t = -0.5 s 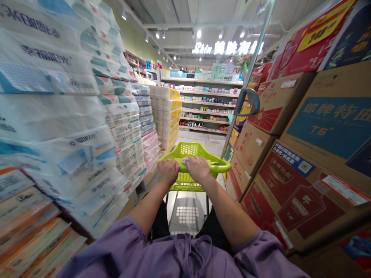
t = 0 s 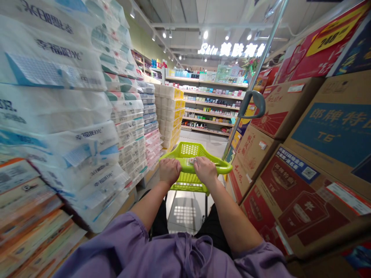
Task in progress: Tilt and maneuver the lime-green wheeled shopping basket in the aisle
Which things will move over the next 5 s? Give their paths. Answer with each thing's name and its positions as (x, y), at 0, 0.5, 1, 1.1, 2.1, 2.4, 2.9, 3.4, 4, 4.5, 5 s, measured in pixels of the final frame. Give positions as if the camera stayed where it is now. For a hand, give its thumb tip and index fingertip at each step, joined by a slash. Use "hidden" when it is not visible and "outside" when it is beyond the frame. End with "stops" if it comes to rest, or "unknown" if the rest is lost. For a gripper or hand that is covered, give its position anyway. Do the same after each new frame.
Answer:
crumpled white wipe: (192, 161) (192, 162) (199, 163) (200, 166) (184, 163) (172, 160) (184, 164) (186, 161) (193, 164) (188, 163) (171, 159)
left hand: (179, 162)/(178, 167) (190, 166)/(191, 157) (202, 175)/(204, 167) (199, 172)/(199, 168) (181, 173)/(187, 166) (170, 164)/(172, 159) (181, 169)/(183, 163) (184, 166)/(186, 161) (189, 168)/(193, 164) (185, 168)/(187, 163) (168, 165)/(169, 163)
right hand: (195, 162)/(195, 160) (195, 166)/(194, 153) (204, 165)/(201, 154) (204, 163)/(202, 153) (192, 169)/(197, 160) (191, 169)/(195, 160) (189, 170)/(193, 161) (190, 171)/(193, 162) (192, 171)/(198, 158) (189, 173)/(194, 162) (189, 172)/(194, 162)

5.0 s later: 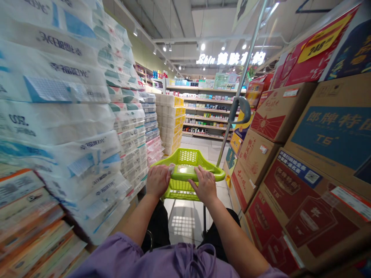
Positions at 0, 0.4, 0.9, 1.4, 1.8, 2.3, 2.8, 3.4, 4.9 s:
crumpled white wipe: (172, 166) (180, 170) (192, 171) (196, 172) (200, 174) (193, 175) (209, 178) (219, 174) (220, 171)
left hand: (169, 172)/(170, 170) (178, 176)/(180, 168) (190, 176)/(191, 170) (197, 175)/(198, 167) (192, 171)/(191, 165) (189, 172)/(191, 166) (190, 171)/(192, 166) (188, 173)/(190, 167) (191, 172)/(192, 167)
right hand: (190, 179)/(195, 168) (190, 178)/(195, 168) (191, 179)/(194, 169) (195, 180)/(196, 166) (205, 178)/(200, 163) (194, 179)/(188, 168) (208, 180)/(204, 171) (224, 176)/(216, 172) (221, 174)/(215, 168)

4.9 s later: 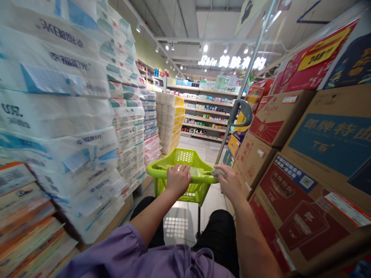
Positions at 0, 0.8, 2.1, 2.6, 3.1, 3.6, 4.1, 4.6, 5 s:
crumpled white wipe: (218, 173) (193, 174) (194, 175) (176, 176) (173, 176) (177, 179) (191, 177) (200, 178) (199, 177)
left hand: (189, 173)/(190, 167) (191, 173)/(192, 168) (176, 172)/(177, 174) (170, 172)/(170, 175) (171, 174)/(172, 178) (172, 175)/(173, 177) stops
right hand: (219, 176)/(214, 169) (196, 175)/(195, 169) (196, 180)/(192, 169) (180, 181)/(176, 168) (179, 183)/(171, 172) (183, 185)/(175, 175) (194, 182)/(189, 170) (202, 181)/(197, 170) (201, 181)/(195, 171)

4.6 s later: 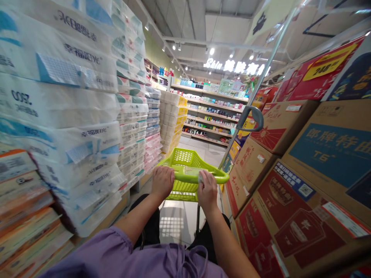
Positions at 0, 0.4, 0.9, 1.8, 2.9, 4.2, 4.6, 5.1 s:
crumpled white wipe: (201, 178) (200, 177) (191, 178) (175, 179) (172, 166) hidden hidden hidden
left hand: (174, 173)/(174, 173) (174, 173)/(174, 173) (183, 177)/(184, 165) (171, 171)/(174, 167) (173, 179)/(179, 169) (178, 172)/(179, 166) (165, 164)/(165, 166) (172, 167)/(173, 163)
right hand: (202, 182)/(198, 171) (201, 181)/(196, 171) (182, 181)/(186, 163) (190, 175)/(192, 168) (190, 177)/(192, 169) (189, 177)/(191, 170) stops

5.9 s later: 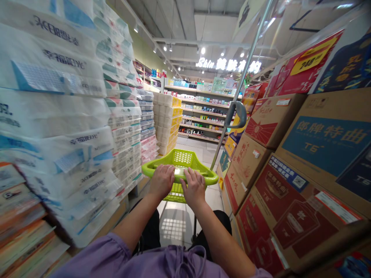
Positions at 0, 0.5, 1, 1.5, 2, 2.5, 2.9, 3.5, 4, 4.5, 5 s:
crumpled white wipe: hidden hidden hidden hidden hidden hidden (198, 182) (181, 184) (189, 181) (176, 185) (171, 184)
left hand: (173, 172)/(175, 168) (179, 178)/(184, 171) (176, 174)/(179, 167) (181, 174)/(183, 166) (177, 170)/(178, 165) (183, 172)/(183, 168) (182, 172)/(182, 168) (167, 169)/(171, 168) (184, 176)/(181, 181) (171, 175)/(169, 183) (169, 179)/(171, 180)
right hand: (182, 179)/(184, 170) (183, 180)/(184, 171) (184, 180)/(184, 171) (183, 181)/(184, 168) (177, 186)/(175, 172) (184, 182)/(183, 172) (200, 182)/(194, 175) (184, 191)/(176, 180) (194, 184)/(186, 177) (181, 189)/(174, 178) (174, 188)/(170, 177)

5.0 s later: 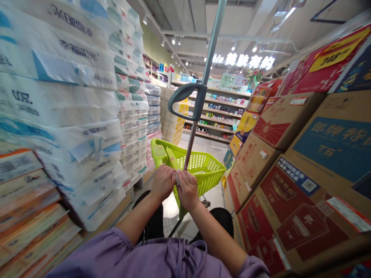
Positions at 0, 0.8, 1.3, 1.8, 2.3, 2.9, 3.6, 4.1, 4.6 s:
lime-green wheeled shopping basket: (189, 171) (190, 171) (190, 171) (194, 172) (198, 177) (196, 177) (196, 176) (196, 174) (198, 177)
crumpled white wipe: (177, 178) (183, 177) (189, 173) (184, 173) (184, 179) (180, 177) (192, 181) stops
left hand: (175, 173)/(177, 175) (174, 168)/(173, 175) (173, 167)/(171, 172) (168, 164)/(164, 170) (165, 159)/(163, 163) (166, 163)/(164, 165) (167, 163)/(166, 165) (168, 163)/(167, 165) (170, 165)/(169, 167)
right hand: (180, 183)/(176, 172) (187, 182)/(180, 178) (190, 177)/(184, 172) (186, 178)/(183, 173) (186, 181)/(184, 173) (182, 181)/(181, 171) (193, 186)/(190, 177) (195, 184)/(192, 175) (195, 185)/(191, 178)

